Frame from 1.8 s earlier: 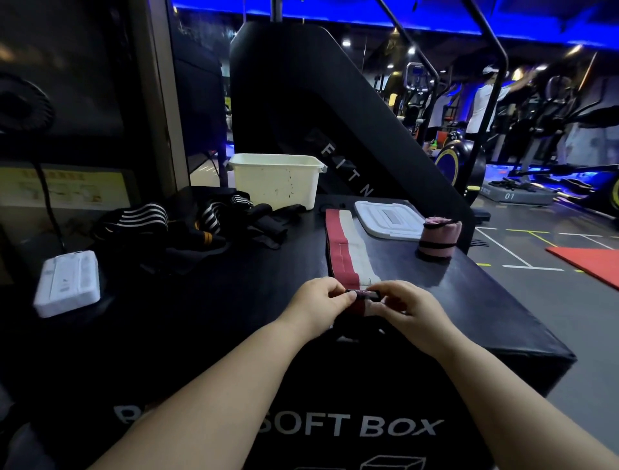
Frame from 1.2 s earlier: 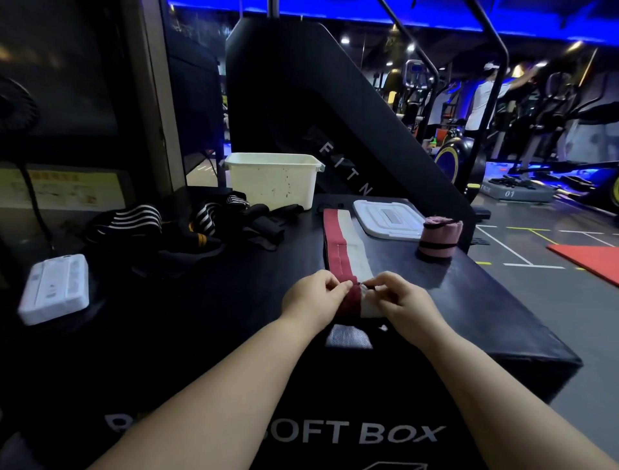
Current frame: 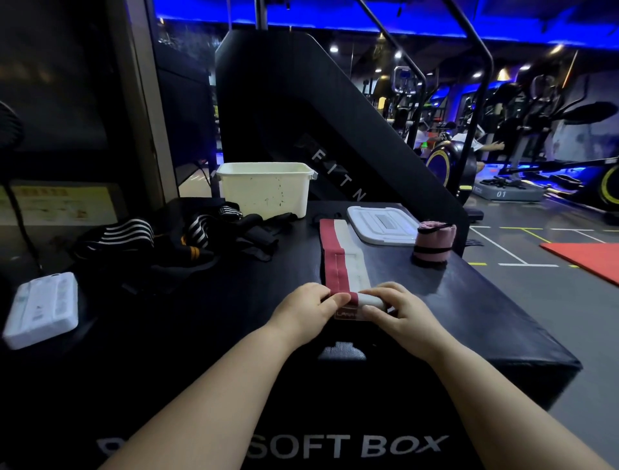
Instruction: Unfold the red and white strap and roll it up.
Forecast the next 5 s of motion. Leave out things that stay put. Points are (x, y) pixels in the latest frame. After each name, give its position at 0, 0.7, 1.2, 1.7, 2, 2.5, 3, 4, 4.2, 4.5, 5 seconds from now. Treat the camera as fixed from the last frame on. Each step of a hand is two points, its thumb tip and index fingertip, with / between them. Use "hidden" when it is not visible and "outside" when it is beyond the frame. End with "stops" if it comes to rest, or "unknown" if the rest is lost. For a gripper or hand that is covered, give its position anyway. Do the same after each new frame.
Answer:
red and white strap: (345, 269) (343, 277) (346, 277) (348, 278) (346, 276) (350, 276) (351, 285) (349, 289) stops
left hand: (347, 292)/(331, 314) (342, 283)/(327, 307) (343, 291)/(341, 283) (340, 291)/(338, 285) (340, 288)/(335, 281) (346, 305)/(337, 286) (348, 305)/(338, 291) (344, 291)/(331, 305) (346, 290)/(331, 304) (345, 287)/(334, 296) (345, 286)/(331, 301)
right hand: (361, 308)/(355, 296) (363, 295)/(362, 295) (364, 289)/(364, 300) (362, 284)/(361, 293) (356, 323)/(359, 293) (360, 304)/(360, 299) (369, 289)/(362, 290) (363, 285)/(369, 312) (363, 286)/(377, 300) (361, 285)/(354, 270) (357, 274)/(356, 285)

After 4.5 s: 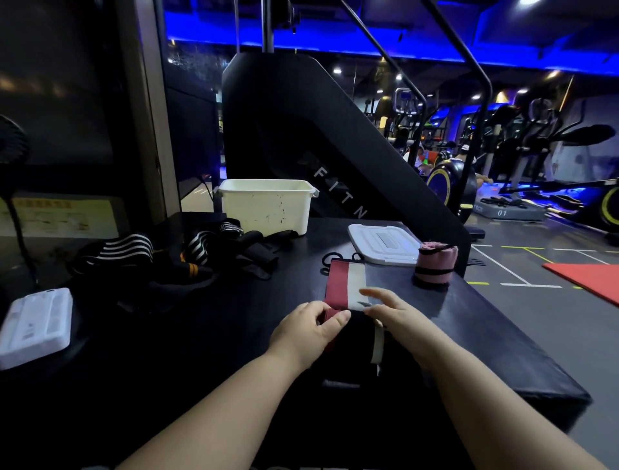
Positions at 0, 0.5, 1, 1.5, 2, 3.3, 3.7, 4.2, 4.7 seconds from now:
left hand: (345, 309)/(334, 319) (345, 308)/(330, 323) (345, 304)/(324, 328) (344, 300)/(335, 316) (332, 302)/(338, 293) (353, 337)/(345, 307) (348, 308)/(342, 321) (343, 304)/(344, 294) (343, 305)/(343, 288)
right hand: (361, 307)/(355, 292) (357, 296)/(356, 307) (361, 297)/(360, 308) (356, 326)/(352, 305) (354, 335)/(352, 304) (361, 325)/(362, 310) (359, 320)/(362, 295) (361, 312)/(356, 303) (365, 313)/(360, 302)

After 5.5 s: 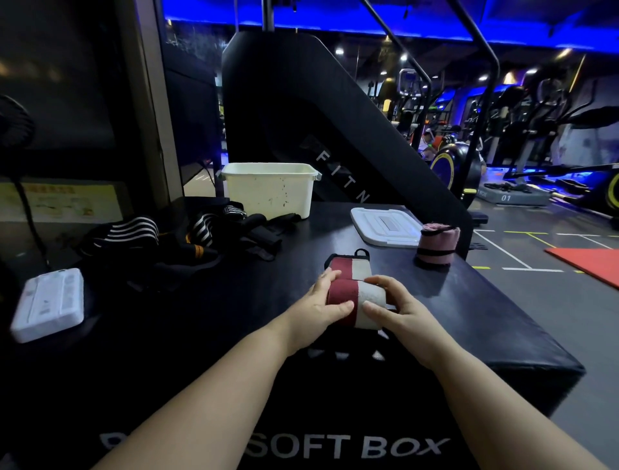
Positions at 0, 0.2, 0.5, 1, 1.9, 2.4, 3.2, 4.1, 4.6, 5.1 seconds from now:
red and white strap: (355, 296) (357, 297) (360, 298) (361, 302) (359, 305) (360, 301) (359, 284) (345, 262) (336, 250) (338, 254)
left hand: (356, 303)/(343, 269) (360, 306)/(345, 270) (359, 291)/(347, 278) (358, 297)/(344, 275) (354, 284)/(342, 279) (358, 297)/(345, 267) (343, 297)/(327, 282) (351, 271)/(331, 248) (342, 262)/(334, 232) (344, 267)/(341, 230)
right hand: (359, 305)/(363, 282) (365, 294)/(365, 281) (366, 306)/(367, 275) (369, 286)/(366, 278) (362, 302)/(364, 269) (363, 290)/(366, 269) (353, 306)/(368, 273) (361, 264)/(362, 256) (353, 233)/(356, 243) (350, 233)/(345, 221)

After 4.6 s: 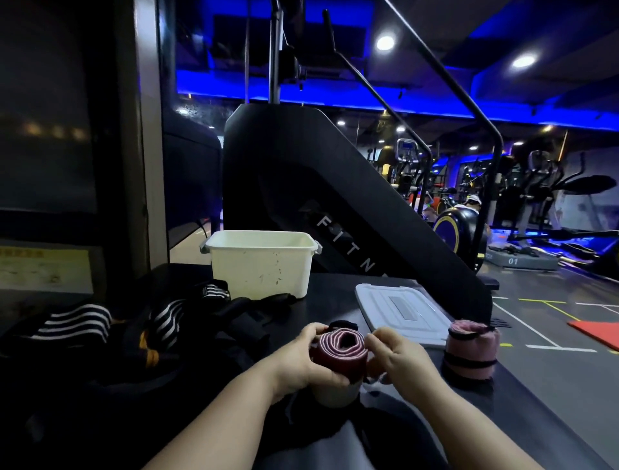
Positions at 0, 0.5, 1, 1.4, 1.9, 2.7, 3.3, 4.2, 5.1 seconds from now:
left hand: (348, 389)/(336, 334) (350, 394)/(346, 332) (350, 402)/(349, 335) (351, 402)/(352, 335) (351, 407)/(351, 339) (351, 404)/(348, 339) (352, 382)/(338, 332) (338, 393)/(342, 335) (343, 369)/(331, 327)
right hand: (362, 337)/(366, 352) (359, 336)/(351, 318) (362, 333)/(353, 342) (359, 329)/(357, 342) (359, 336)/(356, 344) (367, 327)/(367, 336) (366, 350)/(371, 364) (352, 365)/(361, 367) (351, 363)/(355, 356)

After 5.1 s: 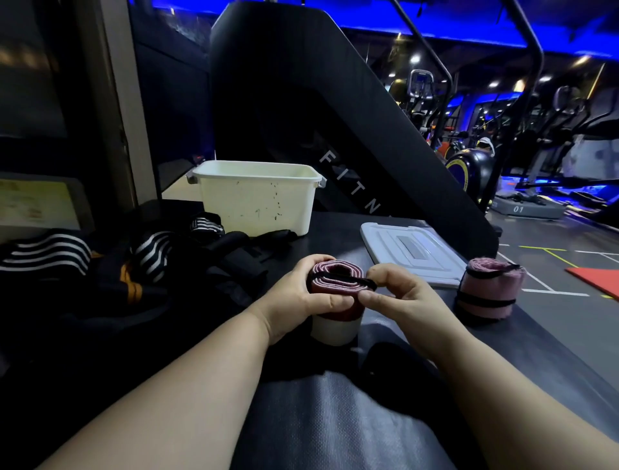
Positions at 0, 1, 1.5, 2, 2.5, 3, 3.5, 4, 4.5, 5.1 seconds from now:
left hand: (352, 306)/(338, 261) (348, 300)/(337, 263) (348, 316)/(337, 262) (349, 304)/(334, 260) (355, 296)/(338, 261) (353, 287)/(328, 258) (347, 292)/(331, 260) (354, 286)/(328, 258) (348, 295)/(329, 260) (338, 281)/(319, 257)
right hand: (360, 299)/(365, 292) (354, 298)/(365, 293) (359, 296)/(367, 293) (350, 308)/(361, 294) (348, 301)/(366, 294) (348, 306)/(362, 292) (356, 303)/(367, 292) (355, 299)/(365, 286) (360, 301)/(372, 289) (352, 300)/(360, 289)

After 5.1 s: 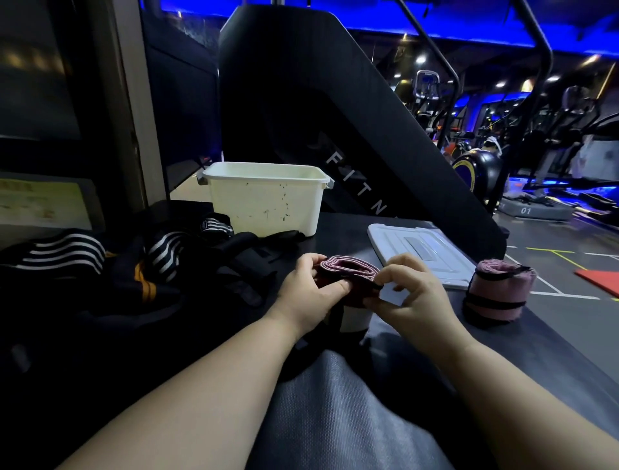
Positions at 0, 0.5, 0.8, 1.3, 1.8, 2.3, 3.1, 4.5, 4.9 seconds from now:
red and white strap: (349, 293) (352, 292) (355, 293) (354, 294) (353, 295) (354, 279) (365, 298) (374, 311) (372, 302)
left hand: (347, 281)/(328, 258) (358, 287)/(335, 260) (358, 287)/(342, 261) (358, 292)/(349, 261) (328, 254)/(325, 290) (336, 244)/(343, 254) (358, 265)/(346, 266) (354, 281)/(354, 285) (360, 319)/(353, 279)
right hand: (362, 300)/(370, 289) (362, 297)/(371, 296) (372, 288)/(376, 295) (369, 292)/(367, 261) (381, 272)/(365, 284) (384, 272)/(370, 260) (369, 306)/(382, 261) (387, 353)/(373, 263) (364, 337)/(378, 279)

